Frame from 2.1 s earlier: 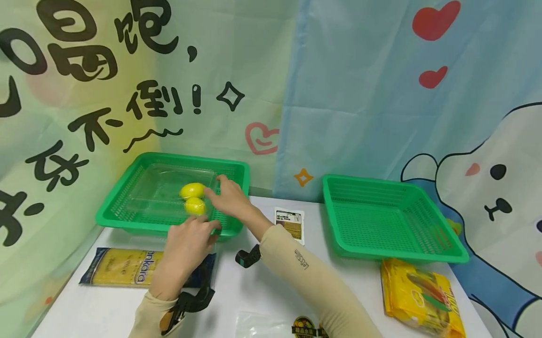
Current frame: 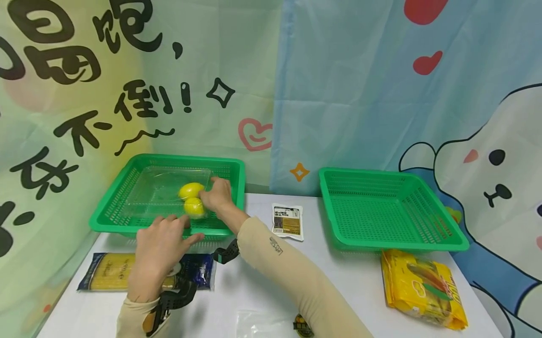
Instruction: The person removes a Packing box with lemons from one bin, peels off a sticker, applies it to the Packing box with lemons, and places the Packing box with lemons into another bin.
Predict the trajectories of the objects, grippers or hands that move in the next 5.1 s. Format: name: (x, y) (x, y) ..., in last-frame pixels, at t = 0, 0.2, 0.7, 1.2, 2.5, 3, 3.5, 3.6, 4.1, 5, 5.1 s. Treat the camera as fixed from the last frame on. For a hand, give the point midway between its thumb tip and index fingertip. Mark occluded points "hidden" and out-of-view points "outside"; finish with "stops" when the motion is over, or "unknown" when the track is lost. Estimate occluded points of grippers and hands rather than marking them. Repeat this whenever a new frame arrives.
clear plastic box with two lemons: (169, 192) (170, 192) (169, 189) (171, 184) (219, 192) (241, 203) (266, 216) (270, 219) (287, 229) (288, 246) (288, 246)
left hand: (205, 233) (205, 233) (205, 233) (205, 234) (166, 205) (202, 196) (231, 210) (235, 213) (252, 227) (257, 250) (257, 251)
right hand: (215, 184) (216, 184) (217, 181) (223, 173) (272, 182) (294, 196) (318, 210) (322, 213) (341, 224) (341, 240) (341, 241)

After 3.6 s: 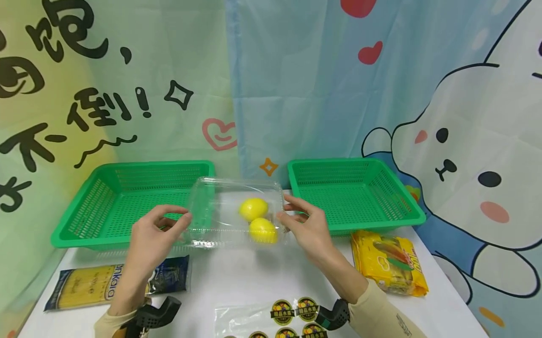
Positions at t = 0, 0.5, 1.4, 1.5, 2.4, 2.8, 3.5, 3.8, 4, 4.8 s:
clear plastic box with two lemons: (236, 214) (254, 222) (257, 239) (257, 239) (257, 250) stops
left hand: (200, 212) (218, 224) (225, 246) (225, 246) (224, 255) (224, 260) (224, 263) (224, 263) (223, 261) (271, 301)
right hand: (287, 204) (305, 213) (307, 228) (307, 228) (303, 236) (302, 240) (301, 242) (301, 242) (302, 241) (278, 308)

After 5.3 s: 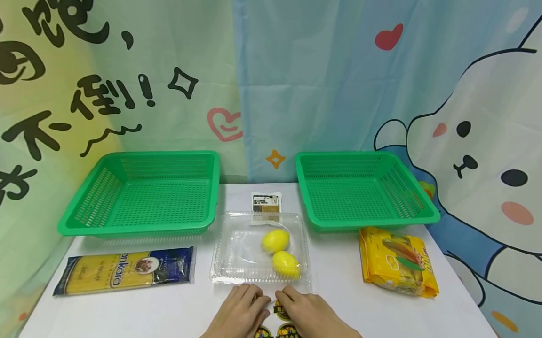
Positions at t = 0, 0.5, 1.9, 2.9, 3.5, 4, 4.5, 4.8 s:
round black and gold sticker: (280, 309) (280, 308) (276, 263) (260, 244) stops
left hand: (276, 299) (272, 297) (272, 256) (259, 238) (257, 237) (259, 239) (257, 241) (255, 242)
right hand: (284, 305) (289, 304) (283, 257) (274, 240) (272, 237) (273, 240) (275, 242) (278, 243)

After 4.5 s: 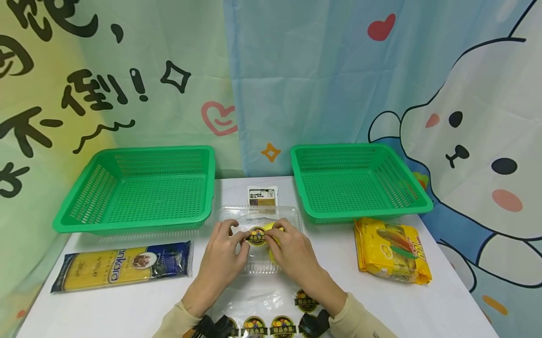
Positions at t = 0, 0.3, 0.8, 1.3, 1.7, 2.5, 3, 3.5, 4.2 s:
clear plastic box with two lemons: (258, 239) (258, 239) (258, 239) (258, 239) (259, 239) (262, 239) (266, 238) (265, 242) (276, 225)
round black and gold sticker: (257, 237) (257, 236) (257, 235) (257, 235) (257, 235) (260, 234) (264, 233) (265, 236) (277, 217)
left hand: (254, 234) (252, 236) (247, 223) (246, 237) (243, 247) (245, 254) (245, 255) (243, 257) (253, 241)
right hand: (272, 235) (275, 236) (284, 228) (337, 204) (342, 213) stops

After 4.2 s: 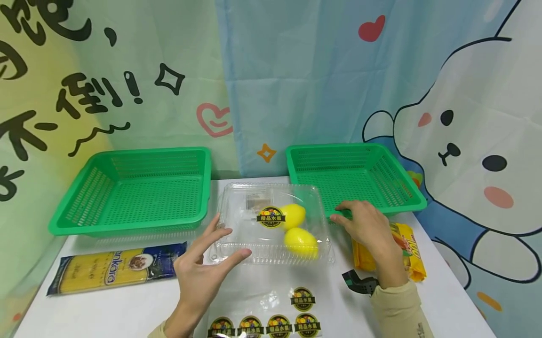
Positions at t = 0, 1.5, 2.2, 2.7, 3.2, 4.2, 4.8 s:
clear plastic box with two lemons: (271, 224) (317, 172) (334, 166) (343, 168) (341, 176) (341, 182) (341, 185)
round black and gold sticker: (271, 217) (312, 163) (329, 156) (338, 161) (337, 169) (342, 177) (343, 181)
left hand: (248, 241) (299, 181) (319, 171) (331, 173) (332, 181) (339, 190) unknown

